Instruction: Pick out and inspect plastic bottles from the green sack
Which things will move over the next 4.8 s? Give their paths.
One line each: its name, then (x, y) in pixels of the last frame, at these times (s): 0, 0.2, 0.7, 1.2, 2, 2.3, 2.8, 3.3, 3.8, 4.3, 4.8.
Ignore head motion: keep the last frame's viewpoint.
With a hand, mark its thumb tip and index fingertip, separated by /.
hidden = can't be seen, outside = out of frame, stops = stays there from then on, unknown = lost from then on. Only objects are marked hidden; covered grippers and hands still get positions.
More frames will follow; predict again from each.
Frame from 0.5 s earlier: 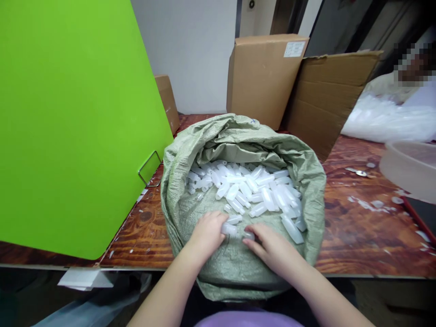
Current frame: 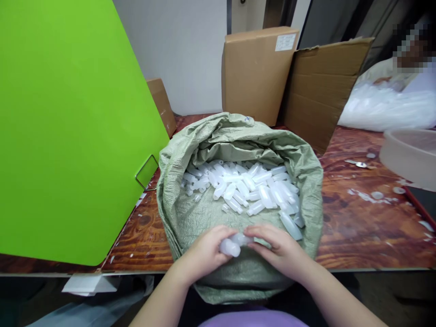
small translucent plastic bottle: (230, 247) (225, 264) (212, 265) (222, 262) (219, 266) (221, 279) (180, 285) (233, 223) (233, 232) (237, 252) (247, 249)
small translucent plastic bottle: (240, 239) (235, 261) (228, 273) (228, 251) (224, 250) (220, 262) (189, 270) (211, 260) (228, 252) (242, 245) hidden
small translucent plastic bottle: hidden hidden hidden hidden hidden hidden hidden (238, 206) (233, 211) (235, 223) (246, 227)
small clear bottle cap: (249, 239) (242, 261) (238, 273) (238, 252) (231, 248) hidden hidden hidden hidden hidden hidden
small clear bottle cap: (225, 208) (225, 208) (225, 208) (225, 208) (225, 208) (225, 208) (222, 205) (274, 223) (269, 231) (249, 225) (256, 226)
left hand: (233, 252)/(240, 236) (232, 272)/(245, 257) (230, 288)/(236, 270) (217, 264)/(230, 246) (215, 268)/(224, 249) (212, 280)/(223, 257) (192, 278)/(192, 267) (228, 219)/(234, 216) (227, 229)/(231, 224) (236, 242)/(237, 237) (244, 252)/(248, 249)
right hand: (253, 246)/(245, 238) (254, 270)/(239, 263) (250, 279)/(235, 280) (238, 254)/(238, 258) (226, 256)/(228, 247) (220, 253)/(234, 267) (224, 211)/(222, 211) (270, 224)/(271, 218) (267, 234)/(264, 227) (253, 231)/(247, 221) (258, 229)/(252, 227)

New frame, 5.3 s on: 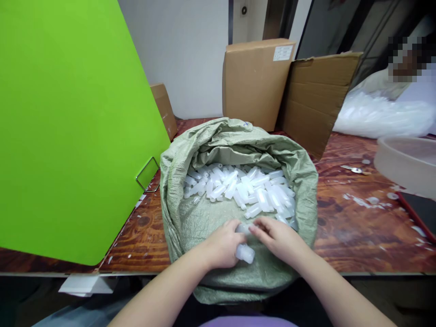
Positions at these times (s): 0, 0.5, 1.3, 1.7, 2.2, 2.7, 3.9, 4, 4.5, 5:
small translucent plastic bottle: (244, 253) (244, 254) (242, 252) (234, 246) (189, 235) (179, 240) (175, 240) (178, 236) (188, 234) (193, 238)
small translucent plastic bottle: hidden hidden hidden (243, 242) (200, 233) (192, 245) (187, 237) (191, 235) (199, 236) (205, 241)
small translucent plastic bottle: (241, 229) (241, 229) (236, 228) (233, 222) (203, 221) (203, 231) (192, 226) (196, 224) (207, 228) (209, 226)
small translucent plastic bottle: hidden hidden hidden hidden (241, 210) (218, 235) (208, 239) (211, 237) (218, 248) (224, 249)
small clear bottle cap: hidden hidden hidden hidden hidden hidden (259, 187) (245, 204) (229, 246) (235, 248)
left hand: (242, 256)/(245, 250) (240, 258)/(243, 253) (242, 254)/(243, 249) (237, 251)/(241, 245) (212, 241)/(211, 228) (196, 250)/(201, 235) (197, 239)/(198, 232) (200, 237)/(201, 231) (207, 240)/(209, 236) (216, 247)/(215, 239)
right hand: (253, 232)/(251, 229) (248, 228)/(248, 235) (237, 220)/(243, 228) (245, 213)/(244, 214) (237, 217)/(233, 210) (224, 234)/(223, 226) (257, 193)/(255, 190) (248, 207)/(243, 202) (238, 251)/(226, 250) (234, 253)/(232, 249)

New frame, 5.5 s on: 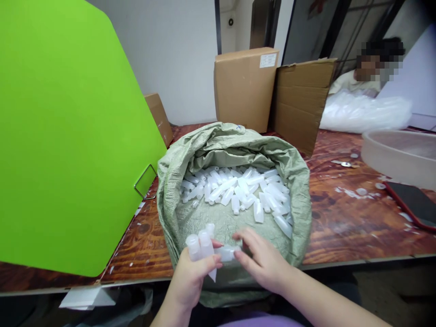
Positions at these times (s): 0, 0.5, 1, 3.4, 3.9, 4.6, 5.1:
small translucent plastic bottle: (194, 249) (195, 254) (195, 271) hidden hidden hidden hidden
small translucent plastic bottle: (207, 248) (208, 252) (208, 268) hidden hidden hidden hidden
small translucent plastic bottle: (211, 233) (212, 237) (206, 249) hidden hidden hidden hidden
small translucent plastic bottle: (226, 253) (225, 261) (221, 274) hidden hidden hidden hidden
small translucent plastic bottle: hidden hidden hidden hidden hidden (211, 198) (225, 207)
small translucent plastic bottle: hidden hidden hidden hidden hidden (209, 216) (222, 233)
left hand: (220, 255)/(217, 246) (222, 263)/(218, 252) (223, 281)/(218, 269) (193, 196)/(191, 187) (193, 179)/(190, 181) (218, 203)/(215, 194) (226, 199)/(219, 201)
right hand: (235, 253)/(234, 250) (230, 258)/(235, 260) (222, 252)/(232, 277) (208, 223)/(207, 220) (234, 230)/(227, 226) (236, 220)/(230, 213) (243, 214)/(236, 211)

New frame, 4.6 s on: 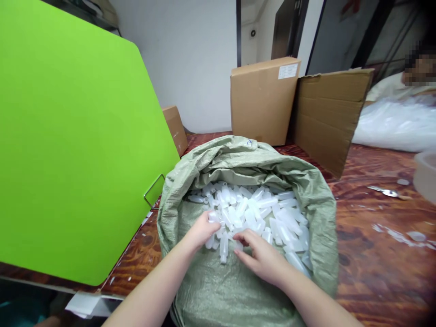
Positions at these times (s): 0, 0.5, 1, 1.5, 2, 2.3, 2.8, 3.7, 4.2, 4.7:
small translucent plastic bottle: (215, 219) (226, 235) (226, 239) (227, 238) (220, 234) (211, 231) (221, 236) (222, 235) (220, 252) (213, 260)
small translucent plastic bottle: (211, 240) (219, 268) (220, 274) (223, 271) (225, 265) (224, 256) (230, 257) (230, 252) (231, 261) (228, 259)
left hand: (221, 226)/(219, 215) (227, 228)/(221, 226) (225, 230)/(221, 234) (227, 228)/(220, 231) (224, 225)/(218, 229) (210, 219)/(207, 225) (222, 230)/(220, 232) (221, 229)/(221, 231) (225, 262)/(228, 251) (233, 267)/(232, 263)
right hand: (238, 251)/(233, 240) (245, 248)/(237, 244) (234, 247)/(235, 238) (238, 242)/(237, 235) (235, 239)/(235, 235) (229, 276)/(225, 254) (239, 251)/(235, 234) (235, 260)/(229, 245) (239, 268)/(236, 253) (234, 264)/(236, 254)

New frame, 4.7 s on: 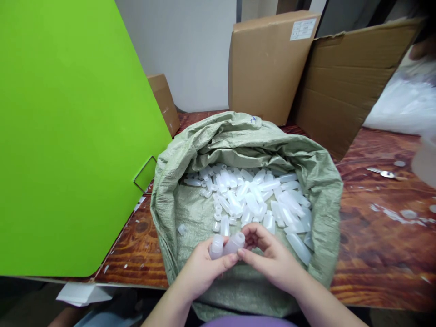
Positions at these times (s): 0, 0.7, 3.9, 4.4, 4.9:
small translucent plastic bottle: (217, 248) (220, 255) hidden hidden (208, 276)
small translucent plastic bottle: (233, 246) (235, 266) hidden hidden (228, 283)
left hand: (239, 255)/(236, 249) (240, 262)/(241, 278) unknown
right hand: (240, 251)/(241, 241) (252, 253)/(251, 256) unknown

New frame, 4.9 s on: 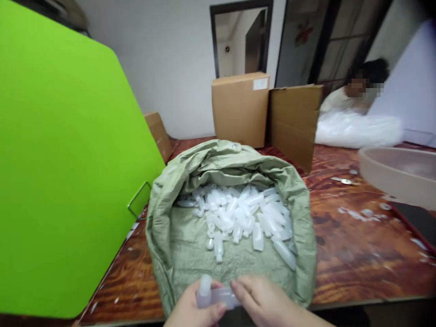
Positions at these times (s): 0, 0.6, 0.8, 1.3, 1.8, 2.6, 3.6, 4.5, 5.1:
small translucent plastic bottle: (204, 292) (208, 297) (192, 288) (198, 313) outside (163, 318) (168, 325) outside hidden
small translucent plastic bottle: (223, 298) (218, 289) (207, 276) (211, 301) outside (179, 322) (183, 325) outside hidden
small translucent plastic bottle: (218, 246) (218, 246) (218, 246) (222, 253) (205, 284) (204, 303) (210, 314) outside hidden
small clear bottle cap: (211, 244) (211, 244) (211, 244) (211, 244) (209, 245) (222, 294) (227, 305) hidden hidden
left hand: (226, 308)/(220, 296) (216, 306)/(219, 293) (194, 291)/(206, 271) (196, 313)/(209, 294) outside/(212, 325) outside outside outside outside
right hand: (231, 283)/(236, 298) (219, 270)/(229, 292) (219, 254)/(224, 251) (231, 257)/(227, 247) (212, 251)/(211, 245) (221, 303)/(207, 299) outside (192, 308)/(207, 311) (228, 246)/(225, 239)

